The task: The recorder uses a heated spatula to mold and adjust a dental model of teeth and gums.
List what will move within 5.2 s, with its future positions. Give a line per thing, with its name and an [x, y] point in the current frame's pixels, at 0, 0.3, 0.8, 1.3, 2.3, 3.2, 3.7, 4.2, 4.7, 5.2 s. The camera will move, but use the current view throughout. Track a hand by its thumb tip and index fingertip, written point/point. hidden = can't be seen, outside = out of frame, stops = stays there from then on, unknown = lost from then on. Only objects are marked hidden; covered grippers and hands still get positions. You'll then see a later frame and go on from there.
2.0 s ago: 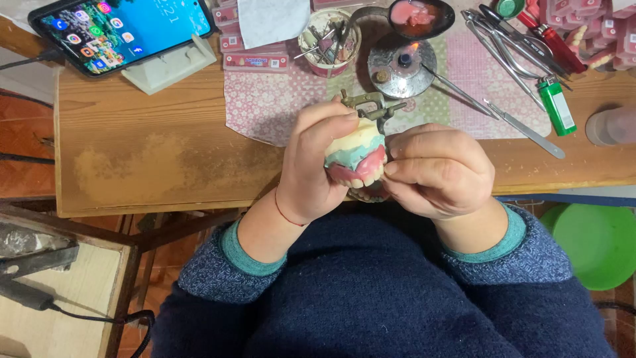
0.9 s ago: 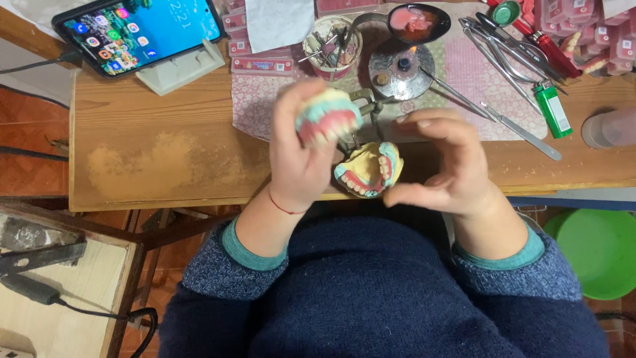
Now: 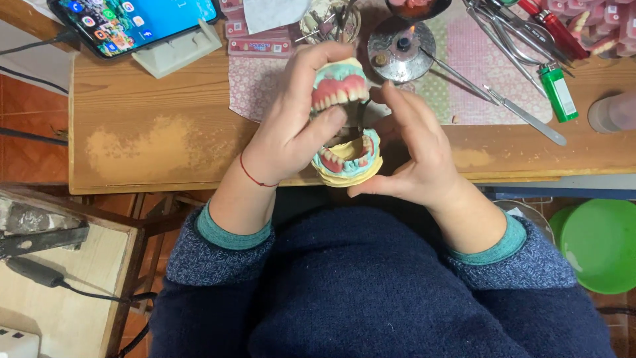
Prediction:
dental model on hinged metal articulator: [345, 124] [350, 139] [356, 146] [353, 145] [350, 144] [346, 142] [351, 143] [322, 142] [311, 128] [317, 129]
left hand: [344, 115]/[336, 56] [339, 202]/[349, 90] [346, 228]/[362, 110] [363, 183]/[360, 104] [358, 178]/[358, 101] [354, 178]/[352, 101] [352, 216]/[354, 98] [253, 181]/[302, 81] [297, 96]/[282, 44] [303, 89]/[291, 47]
right hand: [354, 195]/[389, 88] [351, 199]/[378, 93] [355, 198]/[381, 106] [351, 195]/[392, 120] [352, 189]/[391, 139] [348, 189]/[377, 131] [351, 194]/[402, 133] [319, 199]/[372, 144] [341, 189]/[355, 169] [357, 110]/[355, 89]

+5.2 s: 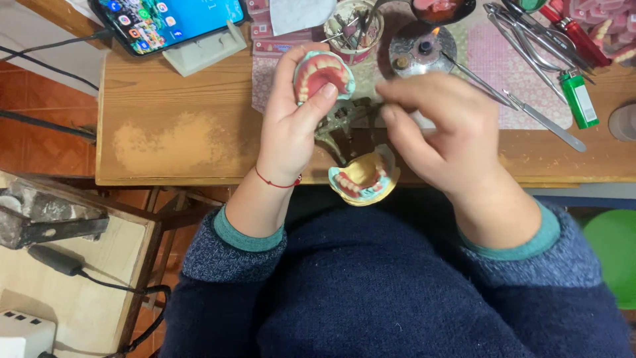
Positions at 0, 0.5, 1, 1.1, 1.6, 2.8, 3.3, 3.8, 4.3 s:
thin metal wax spatula: [479, 80] [479, 80] [479, 80] [479, 80] [479, 80] [479, 80] [479, 80] [493, 84] [523, 65]
left hand: [332, 88]/[321, 48] [347, 95]/[331, 63] [346, 98]/[328, 66] [346, 97]/[328, 65] [344, 96]/[324, 66] [344, 99]/[331, 64] [341, 82]/[326, 46] [351, 84]/[341, 53] [349, 80]/[334, 59]
right hand: [386, 108]/[387, 88] [369, 87]/[368, 80] [372, 91]/[374, 89] [370, 89]/[369, 85] [366, 88]/[370, 86] [366, 93]/[368, 85] [520, 74]/[536, 68] [496, 99]/[508, 85] [514, 92]/[506, 62]

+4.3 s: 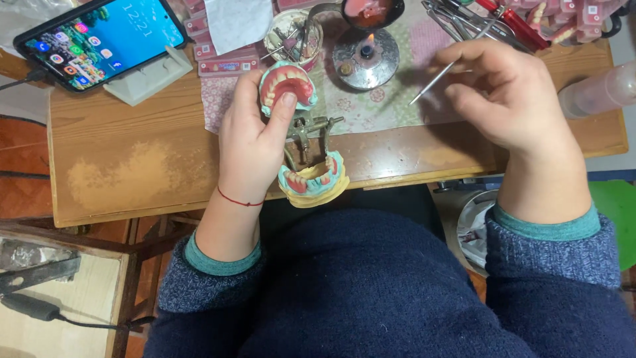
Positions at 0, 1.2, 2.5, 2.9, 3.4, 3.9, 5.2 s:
dental model on hinged metal articulator: [302, 132] [313, 162] [320, 174] [327, 172] [328, 168] [328, 169] [323, 174]
thin metal wax spatula: [453, 62] [411, 52] [408, 49] [407, 49] [418, 45] [428, 19] [347, 91]
left hand: [291, 94]/[273, 74] [316, 112]/[325, 97] [316, 135]/[330, 106] [316, 127]/[326, 103] [315, 121]/[325, 99] [313, 125]/[325, 98] [315, 129]/[330, 99]
right hand: [453, 87]/[441, 58] [466, 47]/[433, 60] [455, 54]/[426, 55] [456, 53]/[429, 54] [466, 47]/[437, 52] [479, 19]/[457, 32] [432, 87]/[407, 105]

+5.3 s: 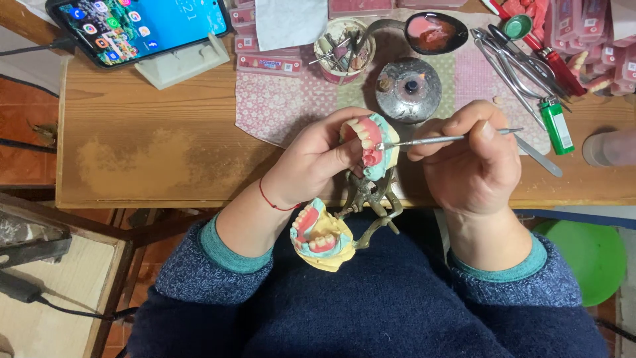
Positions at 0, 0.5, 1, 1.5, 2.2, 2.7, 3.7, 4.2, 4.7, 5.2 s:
dental model on hinged metal articulator: [360, 191] [359, 190] [350, 187] stops
thin metal wax spatula: [450, 138] [487, 99] [477, 91] [477, 91] [481, 92] [478, 114] [453, 145] stops
left hand: [361, 146]/[377, 118] [357, 142]/[374, 116] [355, 133]/[366, 125] [360, 131]/[367, 129] stops
right hand: [492, 127]/[455, 135] [530, 97]/[488, 102] [490, 80]/[464, 80] [492, 82]/[468, 86] [494, 87]/[472, 88] [505, 99]/[476, 107] [470, 157]/[440, 146] [474, 149]/[442, 144] [473, 146]/[441, 141] [470, 145]/[438, 142]

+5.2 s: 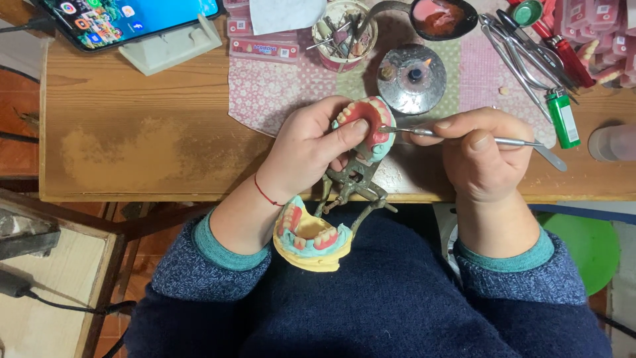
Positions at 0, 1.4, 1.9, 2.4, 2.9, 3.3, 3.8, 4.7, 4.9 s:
dental model on hinged metal articulator: [351, 180] [346, 184] [344, 184] [345, 184] [345, 184] [346, 184] [345, 182] [340, 173] [340, 170]
thin metal wax spatula: [461, 136] [533, 55] [466, 138] [471, 144] [459, 148] [496, 134] [552, 62] [497, 102] [494, 109]
small artificial tooth: hidden hidden hidden hidden hidden hidden hidden [467, 140] [456, 133]
left hand: [365, 124]/[373, 118] [361, 125]/[369, 119] [362, 123]/[369, 127] [363, 124]/[372, 124] [362, 125]/[374, 121] [361, 123]/[368, 125] [357, 122]/[365, 119] [340, 105]/[345, 95] [338, 103]/[342, 93]
right hand: [480, 139]/[445, 136] [561, 48]/[525, 63] [479, 141]/[460, 137] [482, 148]/[462, 142] [464, 155]/[447, 143] [495, 144]/[478, 129] [545, 57]/[528, 55] [485, 104]/[483, 97] [479, 139]/[477, 125]

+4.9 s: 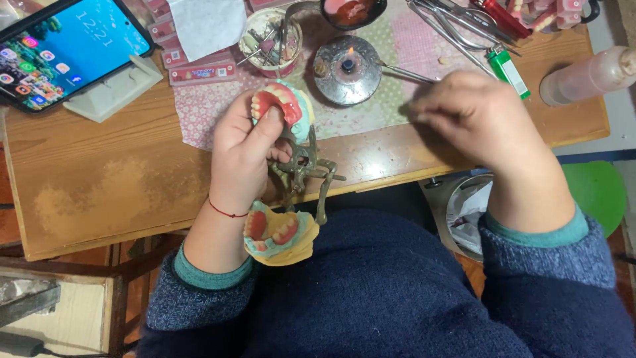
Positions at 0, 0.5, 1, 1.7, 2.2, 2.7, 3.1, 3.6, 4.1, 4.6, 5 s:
dental model on hinged metal articulator: [295, 172] [304, 150] [304, 143] [300, 147] [299, 147] [305, 158] [305, 158] [310, 161] stops
small artificial tooth: [400, 112] [356, 99] [297, 82] [285, 100] [292, 106] [315, 145] [322, 160] [332, 168] hidden hidden hidden
left hand: [274, 110]/[280, 100] [269, 104]/[267, 90] [267, 107]/[259, 91] [280, 116]/[253, 103] [285, 121]/[250, 104] [305, 146]/[261, 120] [311, 164]/[268, 129] [328, 161]/[273, 137] [341, 177]/[282, 142] [342, 177]/[283, 140] [343, 169]/[282, 140]
right hand: [421, 114]/[414, 101] [422, 113]/[424, 108] [297, 90]/[293, 66] [284, 111]/[287, 93] [297, 109]/[297, 99] [317, 146]/[319, 132] [323, 158]/[327, 143] [331, 162]/[335, 146] [340, 171]/[346, 160] [340, 176]/[348, 161] [341, 170]/[348, 159]

